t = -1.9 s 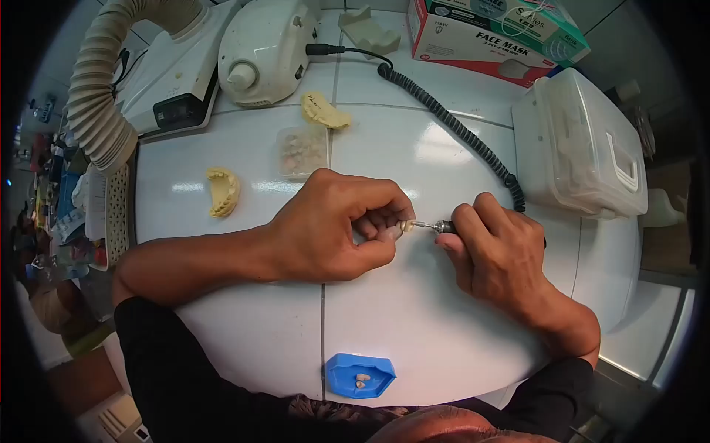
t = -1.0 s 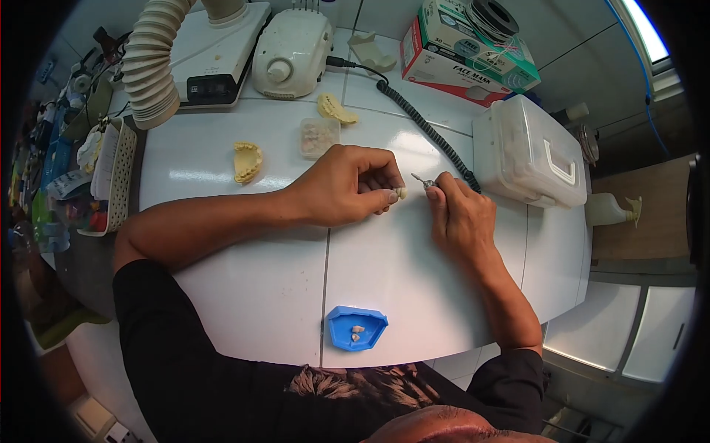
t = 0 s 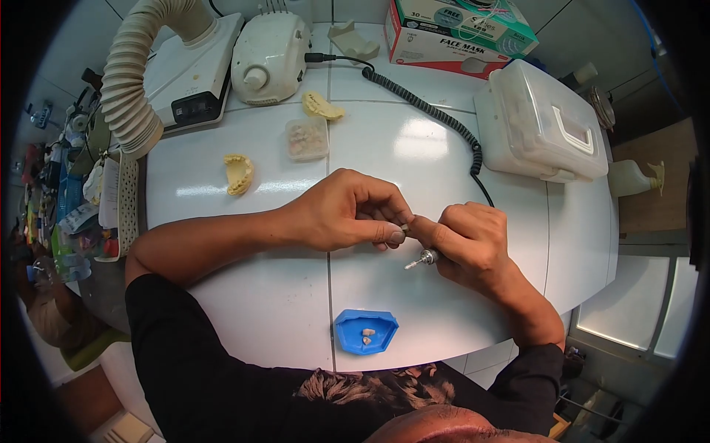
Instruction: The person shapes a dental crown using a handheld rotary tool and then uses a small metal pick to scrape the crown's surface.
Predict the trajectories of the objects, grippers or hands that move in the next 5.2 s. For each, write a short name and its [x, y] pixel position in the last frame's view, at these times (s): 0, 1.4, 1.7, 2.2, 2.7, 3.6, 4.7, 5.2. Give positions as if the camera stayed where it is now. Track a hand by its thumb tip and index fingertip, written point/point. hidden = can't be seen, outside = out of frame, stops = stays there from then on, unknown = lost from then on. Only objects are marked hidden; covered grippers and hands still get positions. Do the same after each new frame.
small ivory dental crown: [405, 228] [398, 208] [398, 210] [395, 209] [395, 208] [394, 212] [395, 206] [396, 204]
corded rotary handpiece: [430, 257] [426, 210] [426, 210] [426, 210] [425, 217] [426, 212] stops
left hand: [398, 237]/[407, 225] [396, 221]/[389, 214] [391, 226]/[390, 214] [387, 221]/[385, 211] [386, 220]/[387, 211] [384, 223]/[388, 212] [386, 217]/[390, 208] [387, 213]/[391, 206]
right hand: [426, 239]/[415, 222] [416, 215]/[441, 217] stops

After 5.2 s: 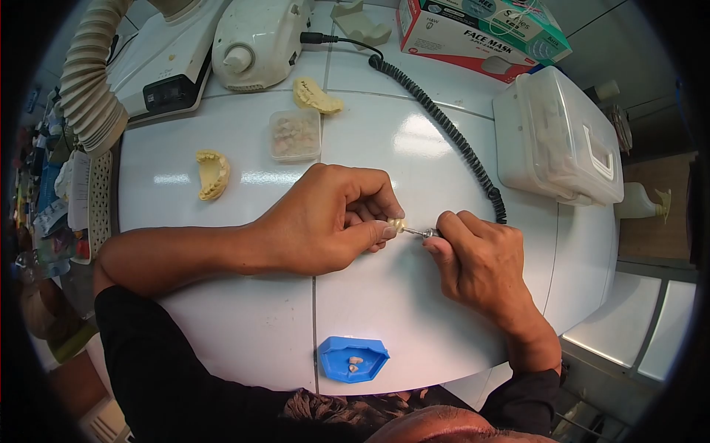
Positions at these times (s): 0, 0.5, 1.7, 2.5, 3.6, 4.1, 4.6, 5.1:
small ivory dental crown: [398, 224] [398, 223] [397, 226] [407, 243] [400, 228] stops
corded rotary handpiece: [434, 234] [433, 236] [433, 232] [435, 277] [433, 232] [434, 236] [433, 233] [435, 230]
left hand: [386, 235]/[392, 225] [388, 230]/[395, 223] [384, 236]/[390, 225] [389, 253]/[401, 239] [392, 246]/[396, 229] stops
right hand: [421, 241]/[447, 243] [421, 241]/[447, 243] [420, 238]/[449, 242] [420, 252]/[426, 236] [418, 237]/[446, 238] stops

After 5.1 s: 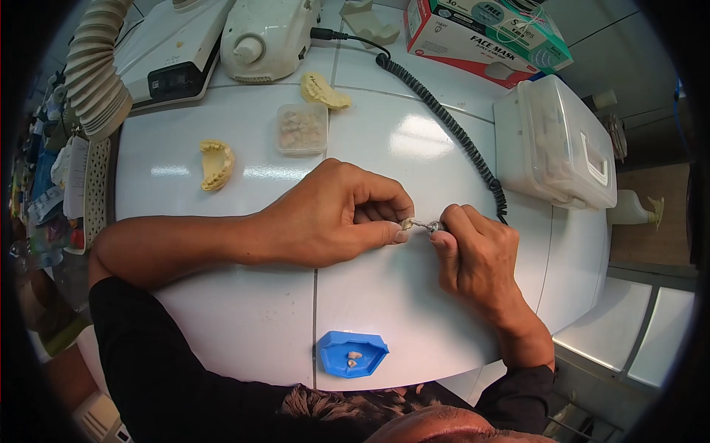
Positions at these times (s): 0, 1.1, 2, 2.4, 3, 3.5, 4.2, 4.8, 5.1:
left hand: [394, 239]/[402, 225] [397, 239]/[403, 225] [396, 240]/[391, 229] [396, 240]/[387, 228] [395, 238]/[387, 228] [395, 234]/[400, 224] stops

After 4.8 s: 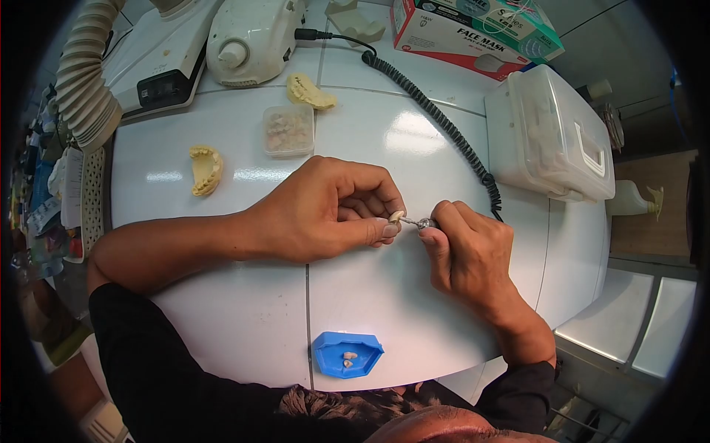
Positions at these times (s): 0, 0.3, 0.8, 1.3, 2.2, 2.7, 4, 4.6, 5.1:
left hand: [384, 234]/[393, 221] [387, 239]/[393, 226] [384, 239]/[389, 226] [381, 237]/[383, 225] [380, 238]/[380, 227] [380, 237]/[382, 225] [381, 239]/[386, 224] [383, 240]/[384, 231] [384, 240]/[386, 230]

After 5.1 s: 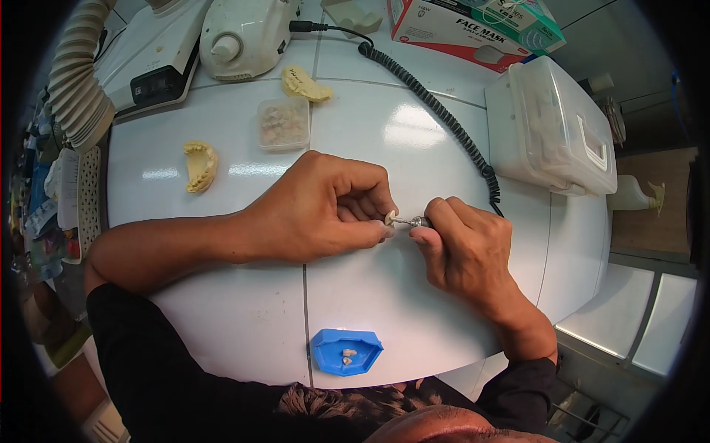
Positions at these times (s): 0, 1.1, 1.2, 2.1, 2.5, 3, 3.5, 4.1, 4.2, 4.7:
left hand: [382, 236]/[384, 225] [377, 238]/[381, 227] [379, 235]/[385, 225] [381, 225]/[376, 220] stops
right hand: [403, 229]/[437, 229] [402, 233]/[437, 234] [409, 232]/[441, 236] [416, 217]/[447, 223] [409, 220]/[442, 225] stops

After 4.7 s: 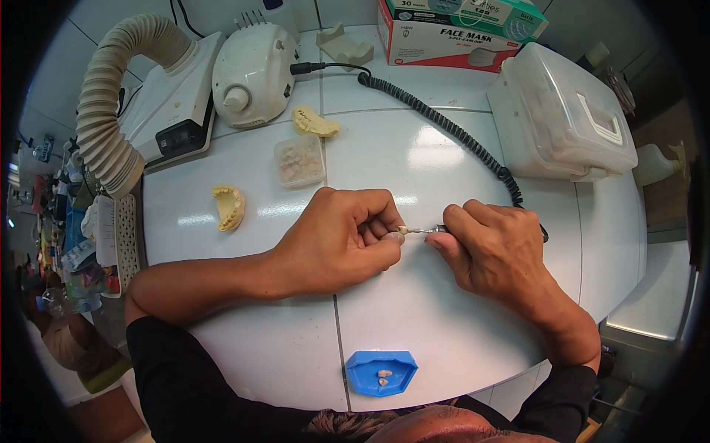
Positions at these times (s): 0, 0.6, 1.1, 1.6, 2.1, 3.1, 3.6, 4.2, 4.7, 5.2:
small ivory dental crown: [403, 229] [403, 229] [412, 238] [413, 218] [407, 215] stops
corded rotary handpiece: [440, 229] [441, 230] [454, 219] [454, 217] [459, 211] stops
left hand: [398, 244]/[393, 241] [400, 243]/[394, 242] [401, 240]/[391, 233] [402, 226]/[412, 213] [390, 223]/[405, 209] [384, 231]/[405, 207] [390, 232]/[405, 208] [396, 234]/[406, 206] [391, 228]/[394, 210] [391, 227]/[393, 211]
right hand: [427, 239]/[461, 236] [428, 239]/[462, 237] [444, 223]/[472, 230] [445, 222]/[471, 227] [446, 217]/[476, 218] stops

